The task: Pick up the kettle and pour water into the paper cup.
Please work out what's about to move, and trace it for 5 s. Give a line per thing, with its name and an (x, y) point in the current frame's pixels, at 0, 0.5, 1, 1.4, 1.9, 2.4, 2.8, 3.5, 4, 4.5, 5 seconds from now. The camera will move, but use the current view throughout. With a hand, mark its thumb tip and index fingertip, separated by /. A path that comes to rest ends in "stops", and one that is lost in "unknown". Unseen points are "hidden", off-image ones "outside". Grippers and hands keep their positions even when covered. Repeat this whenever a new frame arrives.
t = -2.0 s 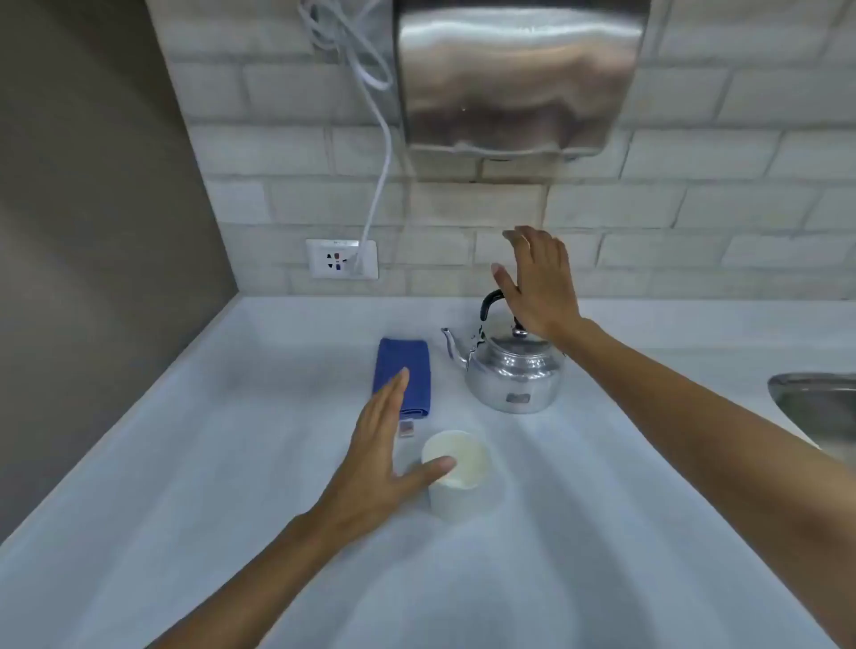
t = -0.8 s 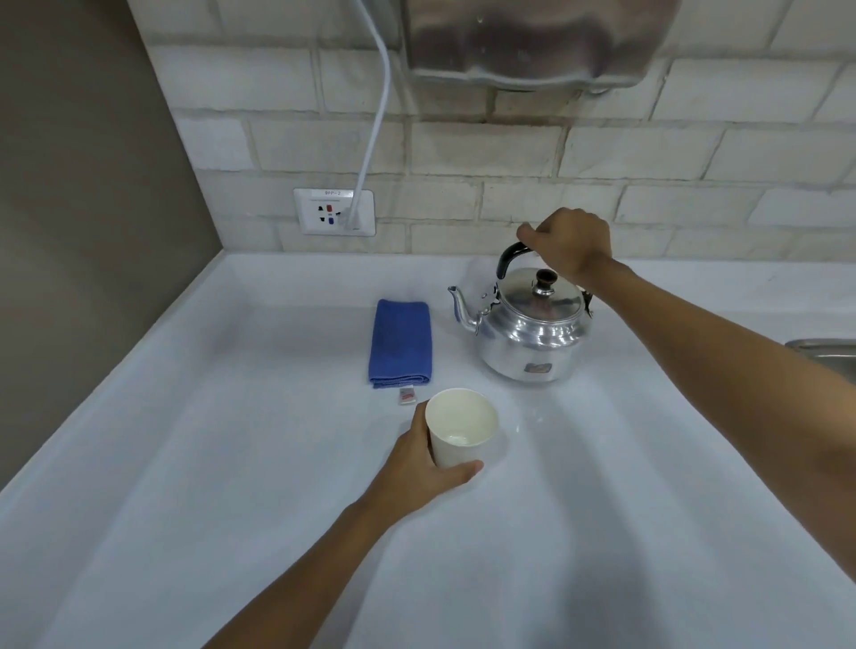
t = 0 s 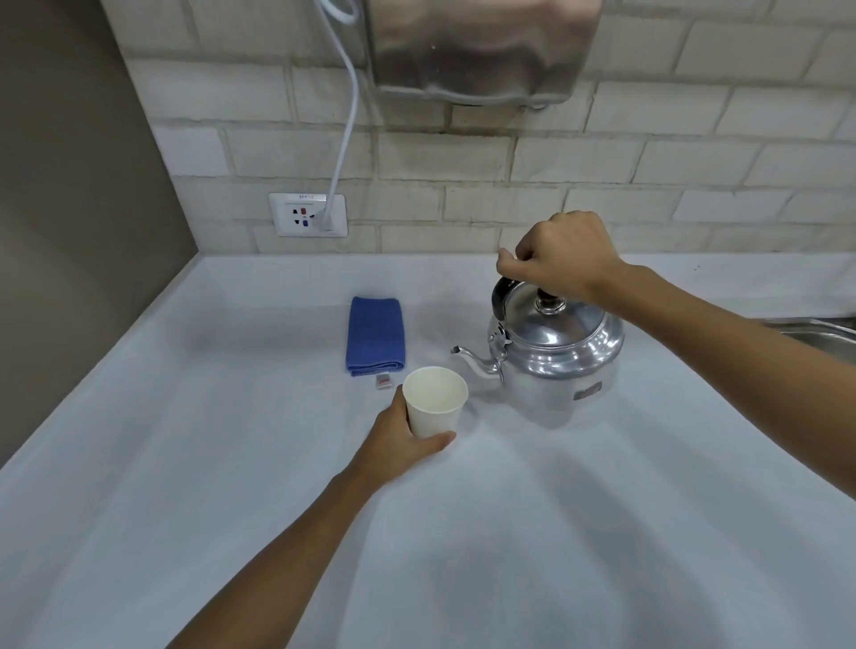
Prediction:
silver kettle with black handle: (556, 356) (551, 347) (547, 340) (543, 335) (546, 333) (552, 331) (553, 330) (561, 330) stops
right hand: (506, 251)/(551, 269) (487, 253)/(534, 262) (478, 251)/(528, 260) (472, 247)/(525, 256) (472, 244)/(526, 253) (477, 243)/(533, 252) (479, 243)/(531, 253) (483, 246)/(535, 253) stops

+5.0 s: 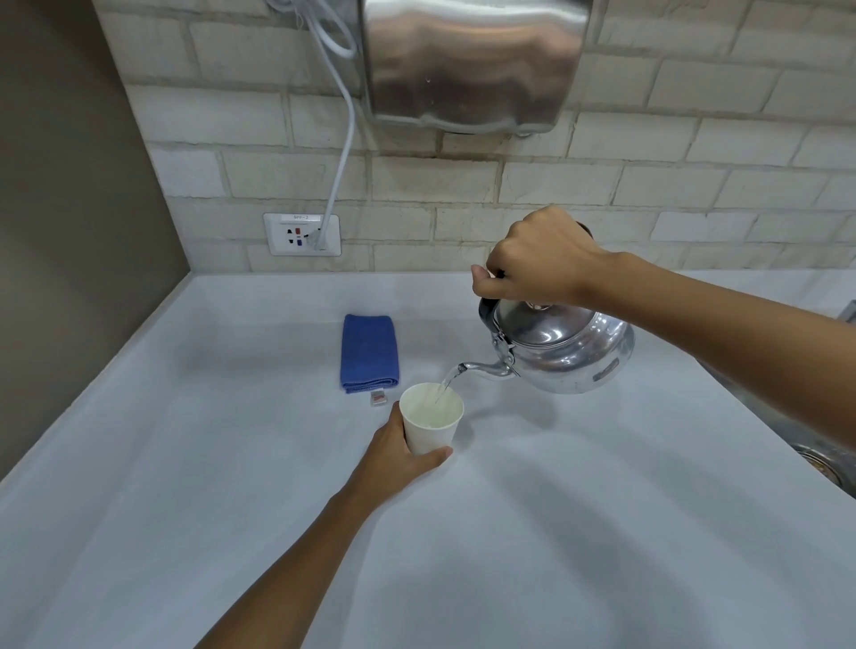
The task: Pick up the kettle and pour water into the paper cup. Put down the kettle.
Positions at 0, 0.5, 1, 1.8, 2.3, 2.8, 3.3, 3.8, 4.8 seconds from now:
silver kettle with black handle: (563, 341) (561, 341) (563, 342) (562, 343) (560, 346) (548, 355) (546, 366) (493, 336) (481, 331)
left hand: (452, 447)/(419, 394) (451, 447)/(420, 394) (454, 447)/(423, 395) (454, 447)/(423, 395) (453, 448)/(423, 396) (453, 449)/(422, 395) (455, 448)/(425, 398) (457, 448)/(428, 399) (361, 462)/(339, 402)
right hand: (480, 262)/(532, 268) (479, 260)/(530, 266) (480, 262)/(532, 267) (477, 262)/(529, 268) (476, 264)/(528, 270) (472, 276)/(521, 286) (511, 257)/(549, 285) (486, 244)/(506, 262) (493, 381)/(493, 368)

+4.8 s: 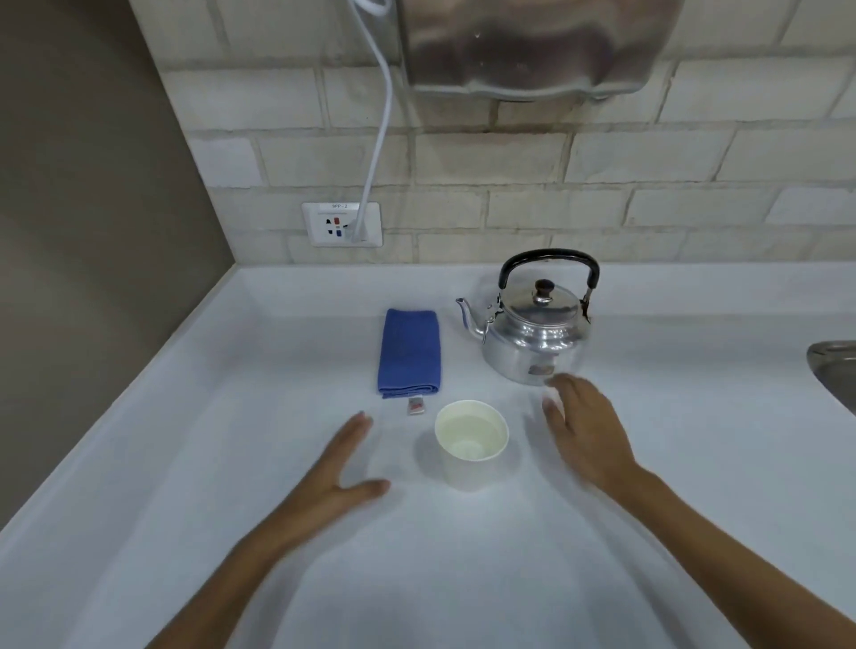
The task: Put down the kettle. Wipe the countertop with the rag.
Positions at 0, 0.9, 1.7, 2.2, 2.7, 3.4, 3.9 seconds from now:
folded blue rag: (409, 352) (431, 359) (398, 411) (347, 515) (358, 604) (436, 609) (422, 610)
left hand: (391, 485)/(370, 415) (449, 345)/(438, 321) (412, 394)/(404, 363) (366, 487)/(349, 437) (383, 584)/(368, 510) (459, 565)/(436, 502) (357, 490)/(343, 449)
right hand: (547, 398)/(548, 381) (544, 431)/(557, 394) (542, 434)/(553, 400) (541, 435)/(553, 401) (542, 437)/(553, 403) (549, 446)/(557, 416) (388, 558)/(406, 498)

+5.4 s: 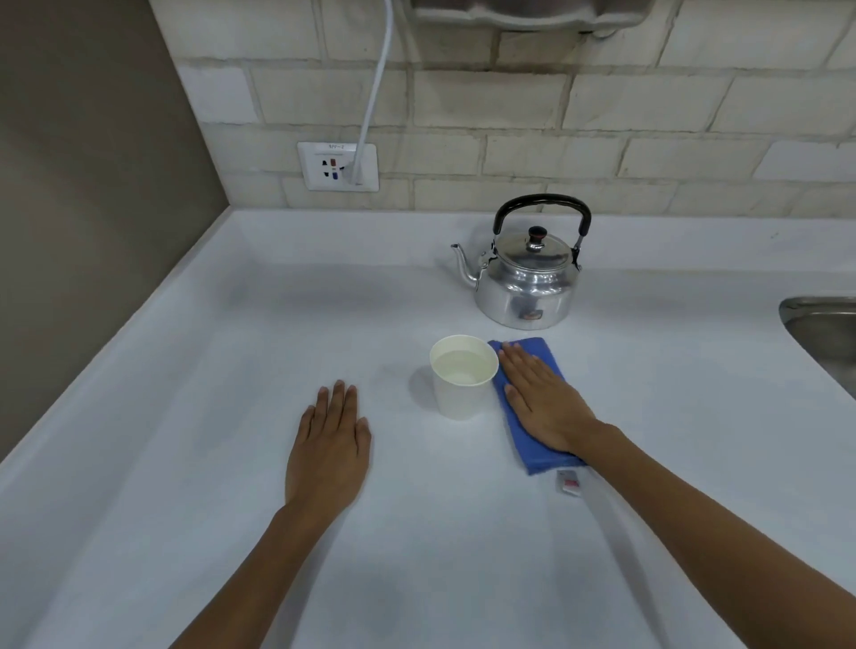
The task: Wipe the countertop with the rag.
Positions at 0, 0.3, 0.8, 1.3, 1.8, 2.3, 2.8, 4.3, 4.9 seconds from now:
folded blue rag: (538, 404) (524, 385) (585, 394) (572, 473) (554, 476) (561, 481) (534, 495) (388, 362) (410, 312)
left hand: (358, 418)/(345, 380) (359, 417)/(345, 378) (362, 423)/(346, 382) (356, 419)/(344, 381) (356, 419)/(343, 382) (552, 449)/(547, 402) (557, 458)/(536, 407) (417, 350)/(428, 317) (429, 294)/(427, 271)
right hand: (506, 385)/(502, 347) (495, 366)/(480, 331) (559, 376)/(546, 340) (543, 447)/(535, 403) (523, 445)/(525, 399) (580, 372)/(576, 349) (575, 377)/(574, 349) (553, 384)/(550, 349) (553, 383)/(552, 346)

